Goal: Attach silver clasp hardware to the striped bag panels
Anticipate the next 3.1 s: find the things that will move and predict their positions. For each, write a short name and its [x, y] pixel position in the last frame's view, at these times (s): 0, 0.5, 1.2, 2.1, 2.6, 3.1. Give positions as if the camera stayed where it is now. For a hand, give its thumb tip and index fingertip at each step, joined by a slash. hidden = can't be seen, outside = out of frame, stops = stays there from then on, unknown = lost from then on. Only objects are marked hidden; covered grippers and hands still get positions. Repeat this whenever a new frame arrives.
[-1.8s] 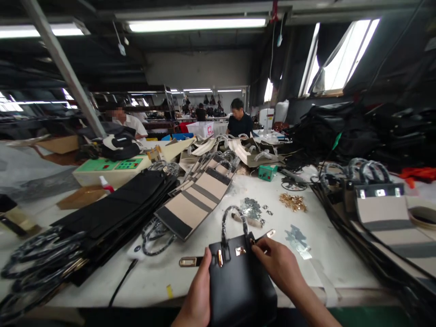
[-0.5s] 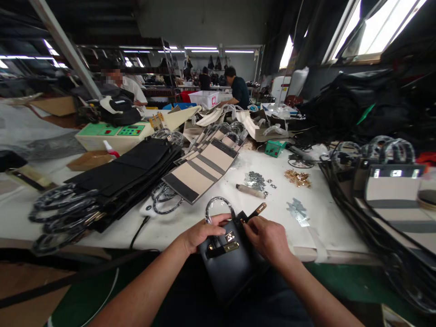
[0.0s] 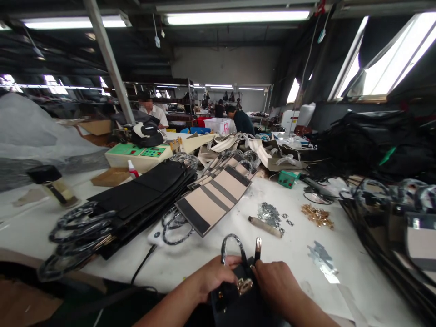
black handbag panel with gold clasp and striped lining: [238, 298] [249, 314] [246, 311] [260, 295] [263, 289] [261, 288]
left hand: [240, 289]/[255, 266] [242, 290]/[257, 266] [240, 285]/[254, 264] [232, 274]/[230, 236] [231, 248]/[235, 250] [231, 248]/[237, 251]
right hand: [262, 271]/[258, 276] [257, 270]/[266, 283] [257, 269]/[268, 286] [299, 270]/[291, 284] [298, 264]/[291, 267] [298, 261]/[287, 262]

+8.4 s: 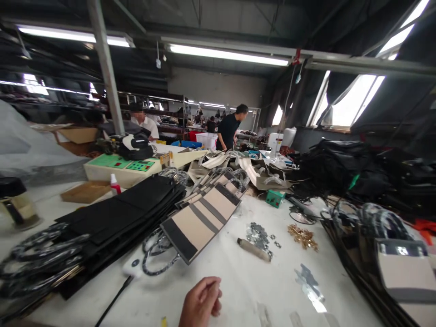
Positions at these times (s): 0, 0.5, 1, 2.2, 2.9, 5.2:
black handbag panel with gold clasp and striped lining: [410, 283] [410, 283] outside hidden [428, 301] [428, 301]
beige striped bag panel with handles: [203, 219] [199, 218] [205, 216] [266, 263] outside outside
left hand: [220, 281]/[220, 284] [186, 260]/[181, 262] [186, 257]/[188, 258] [185, 320]/[200, 311] [243, 320]/[245, 323] [248, 319]/[255, 290]

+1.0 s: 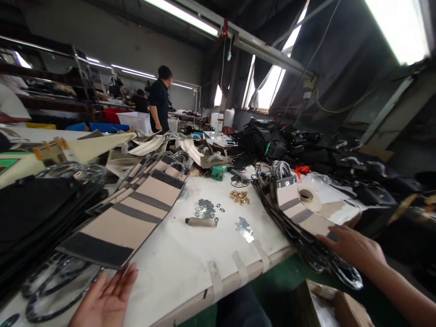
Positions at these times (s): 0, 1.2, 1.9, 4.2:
black handbag panel with gold clasp and striped lining: [302, 215] hidden [292, 211] [292, 211]
beige striped bag panel with handles: [129, 216] [205, 234] [203, 321] outside
left hand: [106, 276]/[110, 274] outside/[132, 320] [177, 298]/[183, 297] [193, 287]/[200, 260]
right hand: [319, 231]/[326, 230] [207, 212]/[207, 198] [236, 291]/[233, 280] [228, 315]/[221, 319]

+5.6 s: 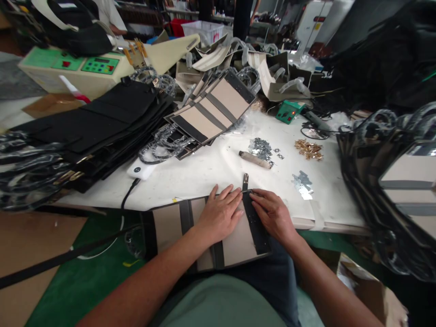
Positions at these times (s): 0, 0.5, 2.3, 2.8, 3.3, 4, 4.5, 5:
beige striped bag panel with handles: [204, 232] [206, 232] hidden hidden [197, 214] [204, 209] [204, 206] [205, 204]
small silver clasp plate: hidden hidden hidden hidden hidden [277, 151] [273, 150] [255, 180]

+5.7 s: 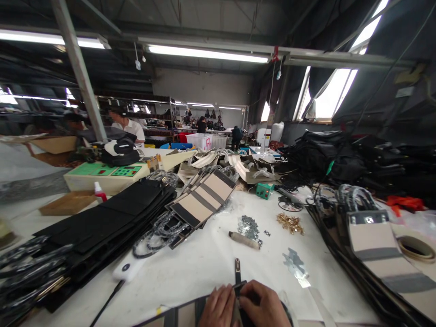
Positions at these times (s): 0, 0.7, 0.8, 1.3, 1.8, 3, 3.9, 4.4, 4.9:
beige striped bag panel with handles: [194, 315] [195, 313] outside outside outside outside outside outside outside
small silver clasp plate: hidden hidden hidden [242, 298] [242, 299] outside [261, 325] outside outside
left hand: [229, 310]/[235, 293] [229, 310]/[235, 293] [231, 316]/[236, 292] [239, 323]/[240, 293] [240, 314]/[241, 292] [241, 309]/[243, 291] [245, 305]/[247, 288] [243, 310]/[244, 293] [241, 311]/[243, 294]
right hand: [245, 304]/[240, 303] [241, 300]/[238, 302] [244, 295]/[241, 298] [245, 293]/[242, 295] [245, 292]/[244, 294] [260, 321]/[260, 322] outside outside/[255, 324] outside

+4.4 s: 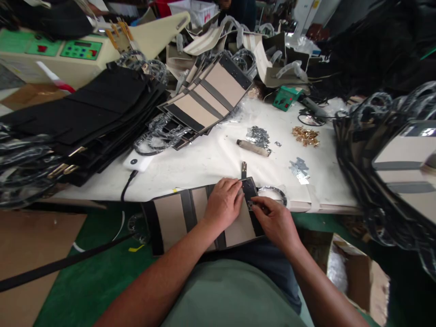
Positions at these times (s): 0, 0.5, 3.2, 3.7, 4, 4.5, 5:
beige striped bag panel with handles: [203, 216] [203, 218] hidden [196, 198] [198, 200] [199, 221] [201, 221]
tape-wrapped hand tool: [253, 148] [253, 148] [253, 148] [253, 148] [253, 148] [245, 146] [268, 162]

